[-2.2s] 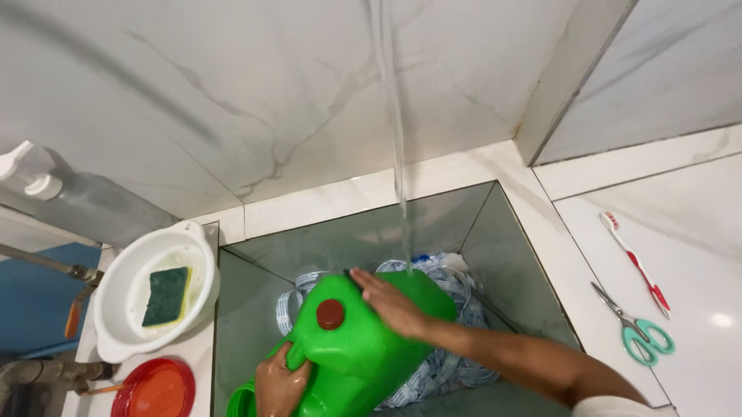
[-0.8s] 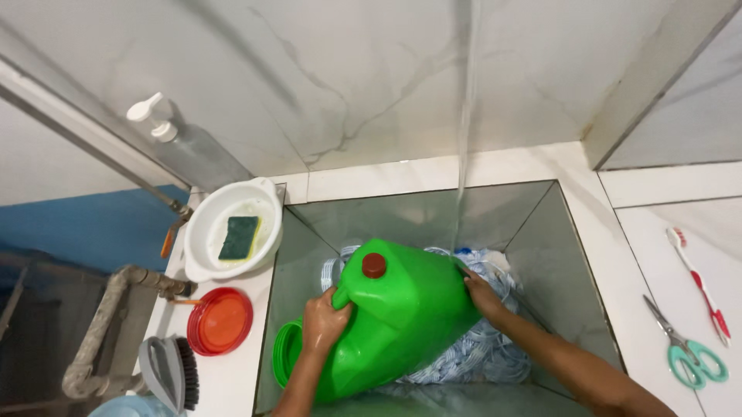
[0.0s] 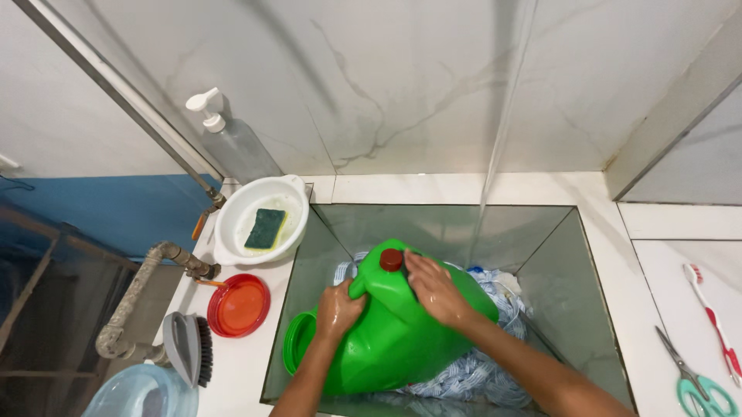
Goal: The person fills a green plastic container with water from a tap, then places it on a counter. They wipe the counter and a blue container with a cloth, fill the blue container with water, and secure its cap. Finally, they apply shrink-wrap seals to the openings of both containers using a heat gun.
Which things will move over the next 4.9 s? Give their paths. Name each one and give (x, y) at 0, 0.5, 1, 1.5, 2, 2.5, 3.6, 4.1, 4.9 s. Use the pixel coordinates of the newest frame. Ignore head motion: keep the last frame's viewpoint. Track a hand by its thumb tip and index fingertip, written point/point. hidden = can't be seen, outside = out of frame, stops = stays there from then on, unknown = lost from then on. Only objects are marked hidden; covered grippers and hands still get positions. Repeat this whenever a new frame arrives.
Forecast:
green plastic jerrycan: (392, 324) (392, 325) (390, 322) (405, 315) (445, 319) (469, 313) (506, 235) (534, 272) (553, 264)
dark green scouring pad: (413, 254) (387, 241) (461, 205) (533, 170) (512, 198) stops
orange valve lever: (210, 283) (210, 283) (210, 283) (210, 283) (210, 283) (210, 283) (212, 291) (204, 293) (188, 298)
left hand: (365, 290)/(356, 289) (365, 295)/(357, 290) (362, 296)/(354, 293) (379, 275)/(368, 270) (435, 232)/(415, 223) (452, 246)/(440, 268) (245, 262)/(248, 261) (212, 238)/(218, 240) (243, 274)/(220, 248)
right hand: (411, 271)/(406, 252) (404, 267)/(393, 249) (445, 256)/(435, 254) (522, 196)/(525, 182) (496, 211)/(486, 220) (493, 233)/(490, 224) (555, 221)/(545, 218) (474, 296)/(466, 292) (477, 300)/(473, 293)

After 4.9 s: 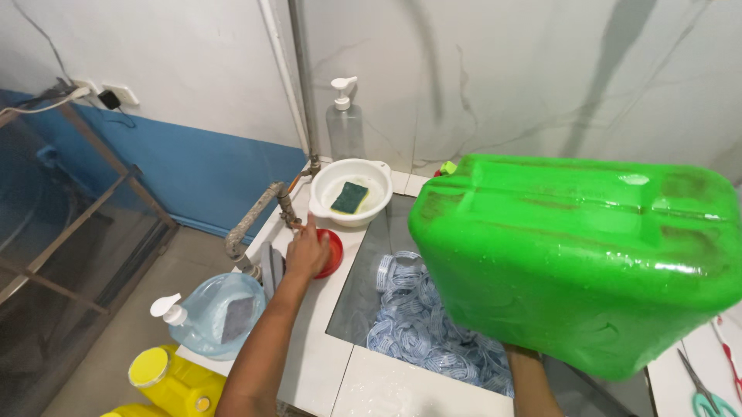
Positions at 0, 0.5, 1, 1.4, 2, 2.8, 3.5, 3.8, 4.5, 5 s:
green plastic jerrycan: (570, 257) (563, 204) (556, 192) (488, 186) (489, 250) outside hidden hidden hidden hidden
left hand: (322, 233)/(304, 212) (367, 222)/(389, 208) (469, 295)/(424, 241) (448, 295)/(387, 251) (412, 385)/(391, 335) outside unknown
right hand: (505, 282)/(501, 280) (506, 266)/(514, 259) (509, 267)/(517, 256) (520, 265)/(513, 258) (532, 335)/(517, 323) unknown

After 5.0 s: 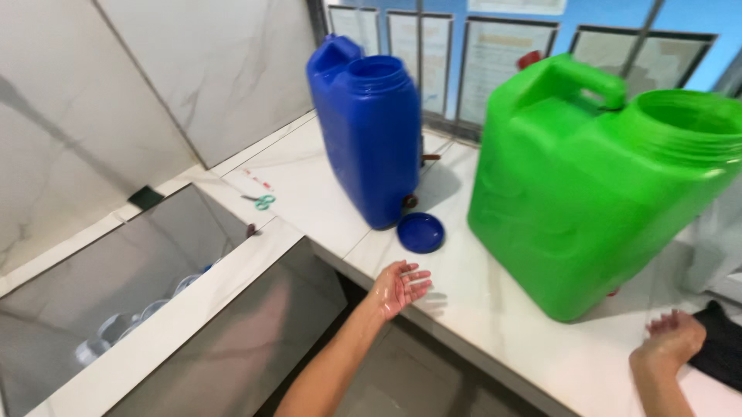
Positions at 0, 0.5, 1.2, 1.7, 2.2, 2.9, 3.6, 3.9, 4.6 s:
red round lid: outside outside (67, 302) (155, 215) (124, 176) (123, 179) (146, 209) (135, 206) (305, 216)
left hand: (402, 261)/(416, 266) (212, 269)/(221, 263) (85, 290)/(78, 290) (132, 206)/(141, 203) (106, 201)/(107, 191) (104, 208)/(109, 193) (145, 198)/(149, 198) (142, 214)/(144, 215) (306, 214)/(314, 217)
right hand: (677, 303)/(666, 300) (338, 231)/(335, 228) (137, 187)/(138, 196) (120, 175)/(121, 183) (140, 193)/(127, 192) (139, 198)/(124, 194) (114, 173)/(114, 182) (146, 182)/(143, 184) (293, 225)/(312, 192)

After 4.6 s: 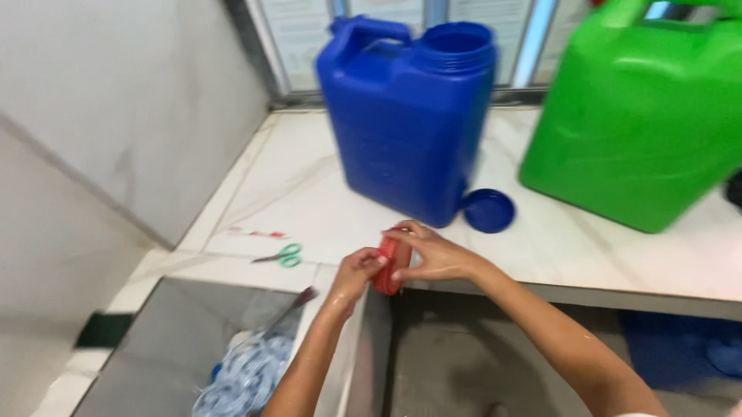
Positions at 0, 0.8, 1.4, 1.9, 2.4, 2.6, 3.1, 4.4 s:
red round lid: (391, 263) (633, 257) (633, 257) (633, 257) (633, 257) (633, 257) (633, 257) hidden
black and blue cloth: (735, 189) (735, 189) (735, 189) outside outside outside outside (151, 384)
left hand: (384, 260)/(388, 259) (573, 250)/(576, 243) (442, 192)/(434, 190) (502, 199)/(494, 193) outside/(737, 190) (741, 219)/(730, 199) (726, 205)/(719, 194) (99, 401)/(107, 408)
right hand: (400, 278)/(387, 233) (651, 195)/(648, 186) (638, 184)/(636, 172) (699, 193)/(699, 175) outside (732, 142)/(731, 134) (723, 178)/(691, 191) (109, 350)/(110, 362)

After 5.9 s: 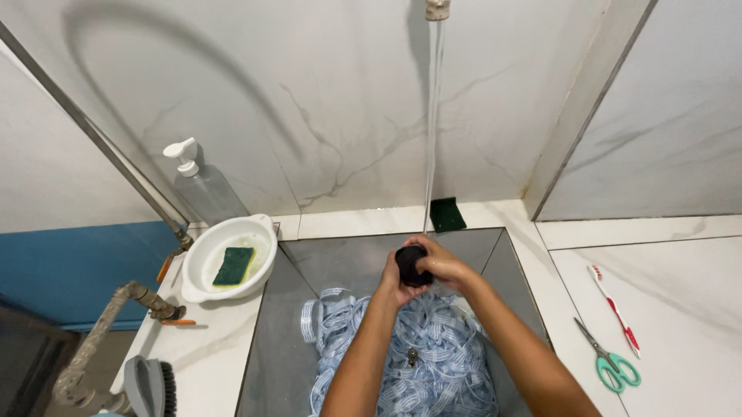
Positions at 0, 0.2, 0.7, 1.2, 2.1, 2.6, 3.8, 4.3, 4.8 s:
black and blue cloth: (413, 265) (427, 263) (425, 278) (427, 287) (458, 352) outside outside outside outside
left hand: (393, 250)/(415, 256) (407, 242)/(421, 246) (431, 271)/(438, 272) (441, 302)/(430, 309) (440, 323)/(431, 328) outside outside outside outside
right hand: (422, 263)/(412, 241) (435, 249)/(428, 242) (414, 254)/(411, 257) (402, 250)/(400, 254) (495, 361)/(492, 355) outside outside outside outside

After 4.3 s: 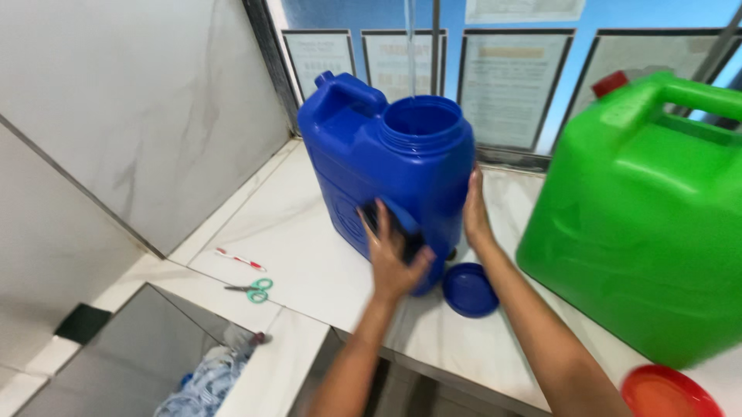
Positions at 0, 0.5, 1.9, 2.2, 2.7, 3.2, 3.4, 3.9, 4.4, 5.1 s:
black and blue cloth: (392, 229) (316, 156) (481, 302) (510, 300) (456, 208) (453, 143) (471, 157) (529, 200) (583, 282) outside
left hand: (428, 252)/(409, 220) (339, 176)/(322, 160) (457, 268)/(475, 277) (477, 258)/(472, 264) (390, 228)/(389, 216) (392, 225)/(365, 204) (398, 226)/(371, 204) (400, 230)/(371, 209) (415, 290)/(398, 260) (508, 326)/(509, 291)
right hand: (482, 174)/(485, 156) (479, 188)/(478, 169) (508, 290)/(480, 279) (541, 295)/(510, 278) (426, 230)/(446, 198) (463, 135)/(466, 122) (450, 154)/(445, 150) (529, 208)/(531, 189) (592, 296)/(574, 273) (726, 303)/(716, 271)

